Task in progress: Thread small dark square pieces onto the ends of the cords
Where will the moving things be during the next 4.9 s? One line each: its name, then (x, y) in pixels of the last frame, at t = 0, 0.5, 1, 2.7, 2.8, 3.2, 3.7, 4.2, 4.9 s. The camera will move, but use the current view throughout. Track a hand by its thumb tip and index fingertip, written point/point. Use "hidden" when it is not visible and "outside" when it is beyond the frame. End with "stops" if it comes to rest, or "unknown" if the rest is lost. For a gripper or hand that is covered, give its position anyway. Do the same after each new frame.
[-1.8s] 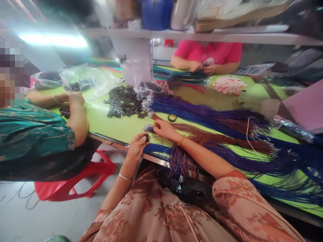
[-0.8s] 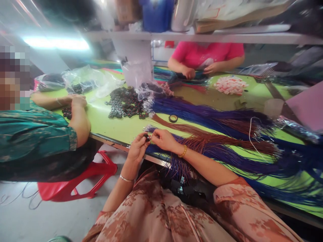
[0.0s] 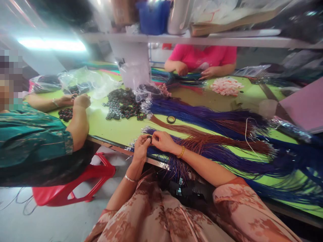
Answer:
small dark square connector: hidden hidden hidden hidden hidden hidden hidden (132, 129) (141, 136)
handful of dark square connectors: hidden hidden hidden hidden (130, 107) (128, 109) (133, 120) stops
brown cord: hidden (151, 120) (156, 134) hidden hidden hidden hidden hidden hidden
left hand: (151, 138)/(148, 137) (147, 138)/(145, 136) (147, 137)/(146, 135) (194, 185)/(198, 176) unknown
right hand: (153, 139)/(154, 142) (148, 121)/(148, 122) (152, 135)/(153, 136) (148, 147)/(151, 145) (148, 147)/(150, 145) (148, 147)/(151, 145) (149, 146)/(151, 145) (153, 142)/(152, 143) (146, 130)/(149, 132)

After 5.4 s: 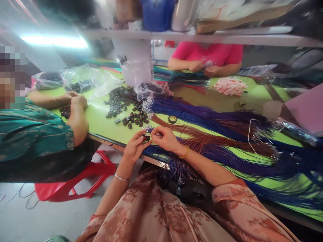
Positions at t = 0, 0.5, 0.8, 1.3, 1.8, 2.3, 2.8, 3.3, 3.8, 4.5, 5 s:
purple cord: hidden hidden hidden hidden hidden (161, 133) (156, 131) (154, 137) (155, 138) (157, 140) (161, 139)
left hand: (144, 137)/(145, 131) (145, 136)/(146, 132) (146, 136)/(147, 131) (146, 135)/(147, 135) (146, 137)/(146, 136) (146, 137)/(145, 135) (146, 137)/(146, 134) (146, 137)/(147, 133) (147, 137)/(147, 133) (151, 137)/(150, 135) (151, 135)/(149, 134)
right hand: (152, 137)/(152, 137) (152, 140)/(152, 141) (152, 141)/(152, 142) (151, 141)/(151, 142) (152, 138)/(152, 141) (161, 131)/(161, 131) (156, 129)/(156, 130) (152, 137)/(154, 140) (153, 139)/(155, 142) (154, 139)/(154, 141) (160, 121)/(160, 122)

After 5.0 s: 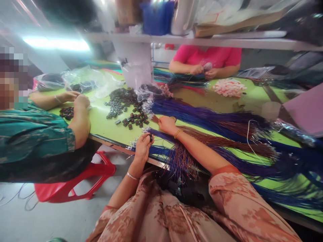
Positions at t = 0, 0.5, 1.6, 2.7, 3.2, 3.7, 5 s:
brown cord: (158, 122) (153, 118) (159, 136) (165, 141) (165, 141) (165, 142) hidden
right hand: (159, 122)/(160, 123) (153, 120)/(152, 121) (157, 137)/(158, 140) (167, 129)/(168, 131) (209, 128)/(209, 127) (161, 112)/(160, 111) (149, 146)/(150, 146)

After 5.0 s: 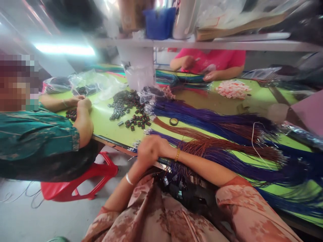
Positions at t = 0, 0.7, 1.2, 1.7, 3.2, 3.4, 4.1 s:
small dark square connector: hidden (129, 125) (144, 137) (146, 138) (147, 140) stops
blue cord: hidden (151, 137) (151, 137) (153, 139) (159, 140) stops
right hand: (151, 147)/(152, 147) (150, 139)/(149, 140) (149, 138)/(151, 141) (151, 141)/(154, 145) (162, 131)/(162, 131) stops

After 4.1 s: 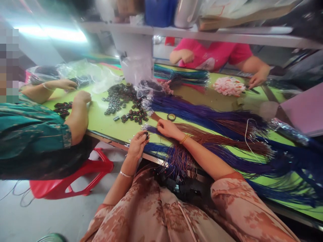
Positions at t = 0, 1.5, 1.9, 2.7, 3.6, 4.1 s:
purple cord: (157, 130) (153, 136) (153, 136) (159, 137) stops
brown cord: hidden hidden hidden hidden (163, 121) (151, 116)
right hand: (159, 127)/(158, 128) (151, 136)/(152, 138) (151, 137)/(151, 138) (157, 125)/(156, 128) (165, 120)/(165, 119) (149, 117)/(148, 119)

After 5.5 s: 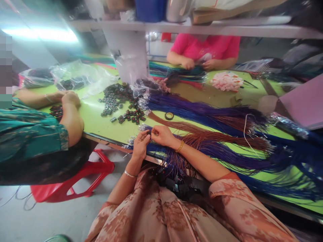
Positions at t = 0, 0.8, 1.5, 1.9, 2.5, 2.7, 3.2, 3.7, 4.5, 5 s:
small dark square connector: hidden hidden hidden (127, 118) (133, 132) (137, 135) (140, 137) stops
blue cord: hidden hidden hidden (148, 133) (145, 131) (147, 132) (148, 137) (149, 140) (153, 138) (154, 138)
left hand: (151, 136)/(149, 131) (198, 184)/(204, 177) (134, 121)/(135, 119) (129, 125)/(129, 120) (133, 135)/(132, 127) (137, 135)/(137, 129) (139, 135)/(141, 130) (142, 137)/(141, 133) stops
right hand: (153, 135)/(153, 136) (149, 138)/(149, 139) (146, 142)/(146, 143) (147, 138)/(146, 139) (143, 133)/(144, 134) (144, 135)/(145, 136) (147, 139)/(147, 140) (145, 140)/(146, 141) (158, 129)/(157, 130) (157, 126)/(157, 127)

